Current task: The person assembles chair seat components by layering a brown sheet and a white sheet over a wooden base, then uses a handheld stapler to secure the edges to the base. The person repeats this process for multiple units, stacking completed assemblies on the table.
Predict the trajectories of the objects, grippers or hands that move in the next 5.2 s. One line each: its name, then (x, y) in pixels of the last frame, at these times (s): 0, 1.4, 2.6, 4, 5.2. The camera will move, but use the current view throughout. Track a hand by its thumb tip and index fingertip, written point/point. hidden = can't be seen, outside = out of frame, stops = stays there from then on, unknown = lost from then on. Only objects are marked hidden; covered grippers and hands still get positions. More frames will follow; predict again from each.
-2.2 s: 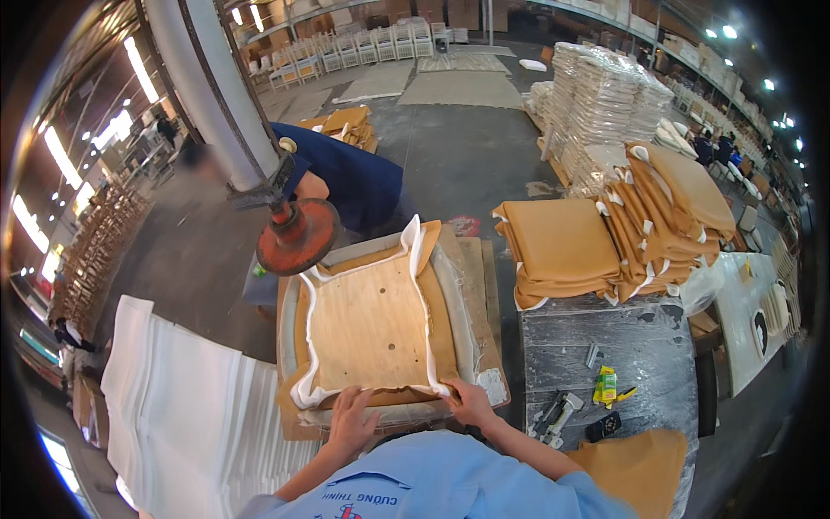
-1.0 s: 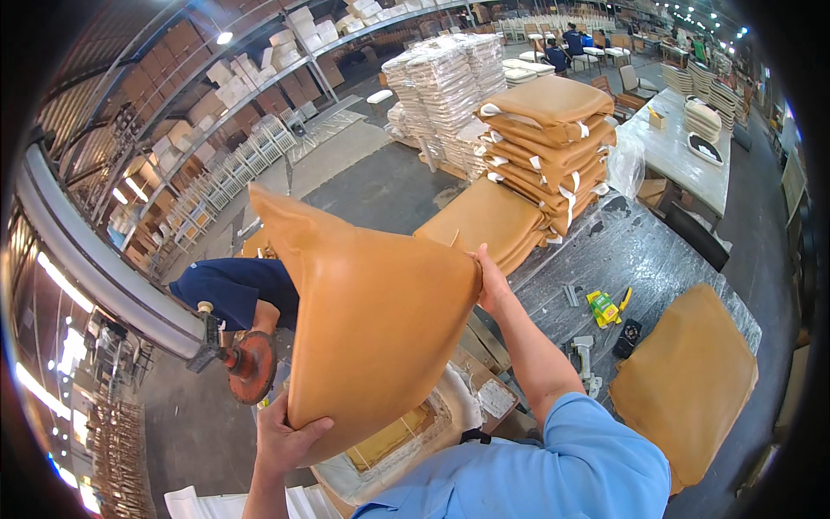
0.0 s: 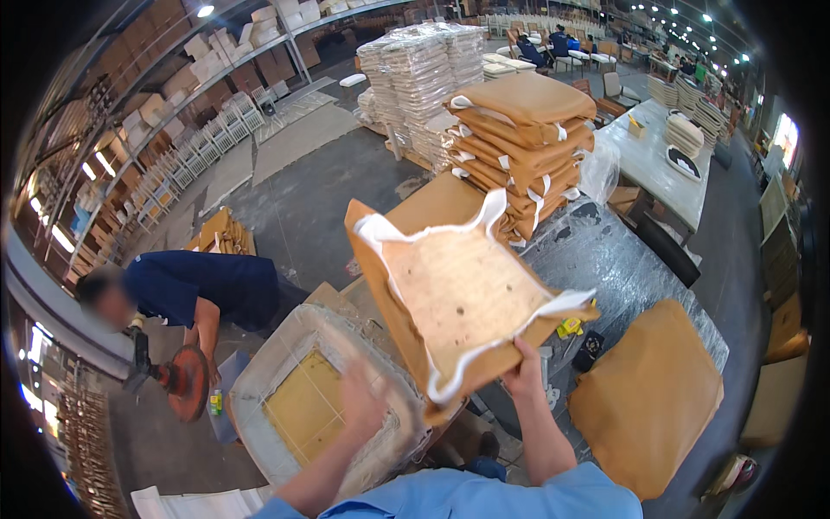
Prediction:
tan upholstered seat with plywood back: (460, 296) (450, 204) stops
tan leather sheet: (646, 396) (646, 396) (669, 391) (402, 435) (234, 362)
left hand: (391, 383)/(368, 352) (420, 461)/(409, 441) (377, 495)/(373, 491) (297, 462)/(297, 458) (211, 412)/(210, 405)
right hand: (516, 337)/(509, 329) (603, 380)/(601, 373) (650, 372)/(653, 367) (664, 248)/(651, 215) (346, 249)/(345, 255)

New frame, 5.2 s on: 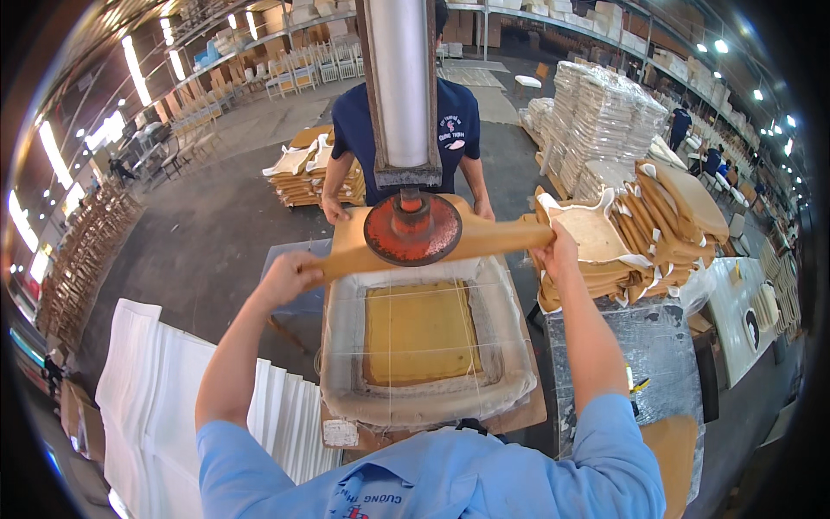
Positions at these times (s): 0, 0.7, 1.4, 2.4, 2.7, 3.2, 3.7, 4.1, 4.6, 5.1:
tan leather sheet: (421, 240) (430, 345) (423, 348) (410, 341) (421, 336) (437, 334) (438, 328) (419, 342) (407, 344) (542, 390)
plywood seat base with white foam sheet: (240, 409) (240, 409) (240, 409) (240, 409) (240, 409) (222, 412) (210, 399) (156, 387) (139, 379) (159, 369)
left hand: (320, 274)/(322, 268) (342, 437)/(352, 427) (325, 400)/(327, 398) (319, 406)/(313, 407) (256, 461)/(237, 443) (243, 450)/(233, 428) (213, 443)/(195, 417) (135, 399)/(120, 386) (75, 384)/(69, 369) (35, 356)/(33, 325)
right hand: (551, 216)/(541, 219) (555, 366)/(550, 380) (535, 376)/(536, 378) (418, 421)/(419, 412) (425, 420)/(425, 412) (433, 417)/(434, 409) (429, 427)/(427, 410) (424, 424)/(421, 421) (413, 424)/(414, 422) (262, 350)/(254, 355)

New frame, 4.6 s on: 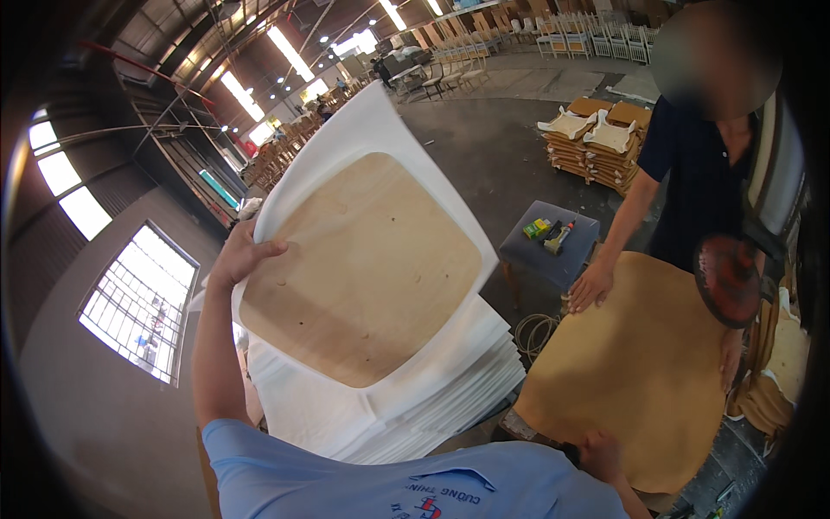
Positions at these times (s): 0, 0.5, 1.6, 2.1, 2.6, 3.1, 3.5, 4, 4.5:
tan leather sheet: (629, 370) (682, 488) stops
plywood seat base with white foam sheet: (359, 266) (392, 270) (583, 289) (633, 308) (647, 359) (647, 371) (647, 374) (640, 367) (644, 366)
left hand: (285, 248)/(283, 231) (243, 208)/(253, 178) (516, 338)/(531, 331) (536, 324)/(551, 308) (549, 352)/(564, 348) (558, 378)/(564, 370) (562, 381)/(563, 376) (552, 382)/(543, 372) (558, 379)/(546, 377)
right hand: (584, 446)/(587, 445) (522, 308)/(503, 304) (684, 420)/(671, 388) (704, 433)/(693, 403) (699, 432)/(700, 418) (689, 440)/(695, 433) (688, 443)/(690, 442) (679, 441)/(686, 448) (679, 441)/(690, 451)

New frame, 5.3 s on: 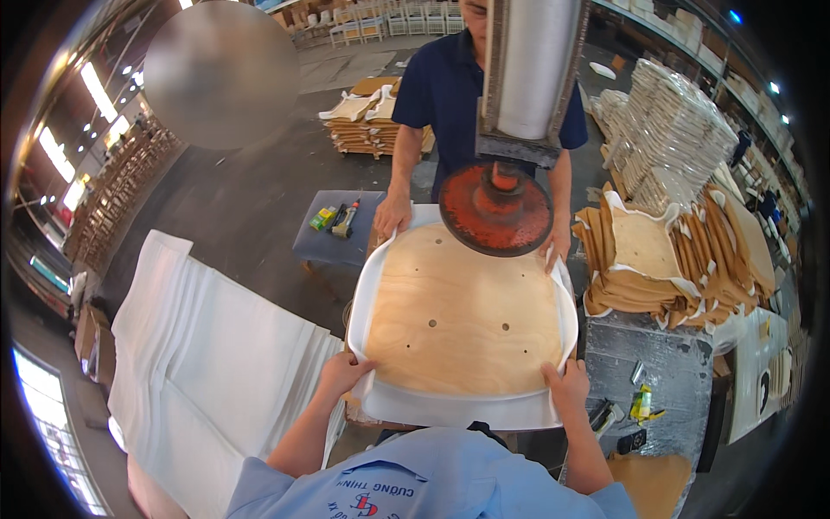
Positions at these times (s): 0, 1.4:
right hand: (544, 367)/(562, 369) (543, 365)/(574, 350)

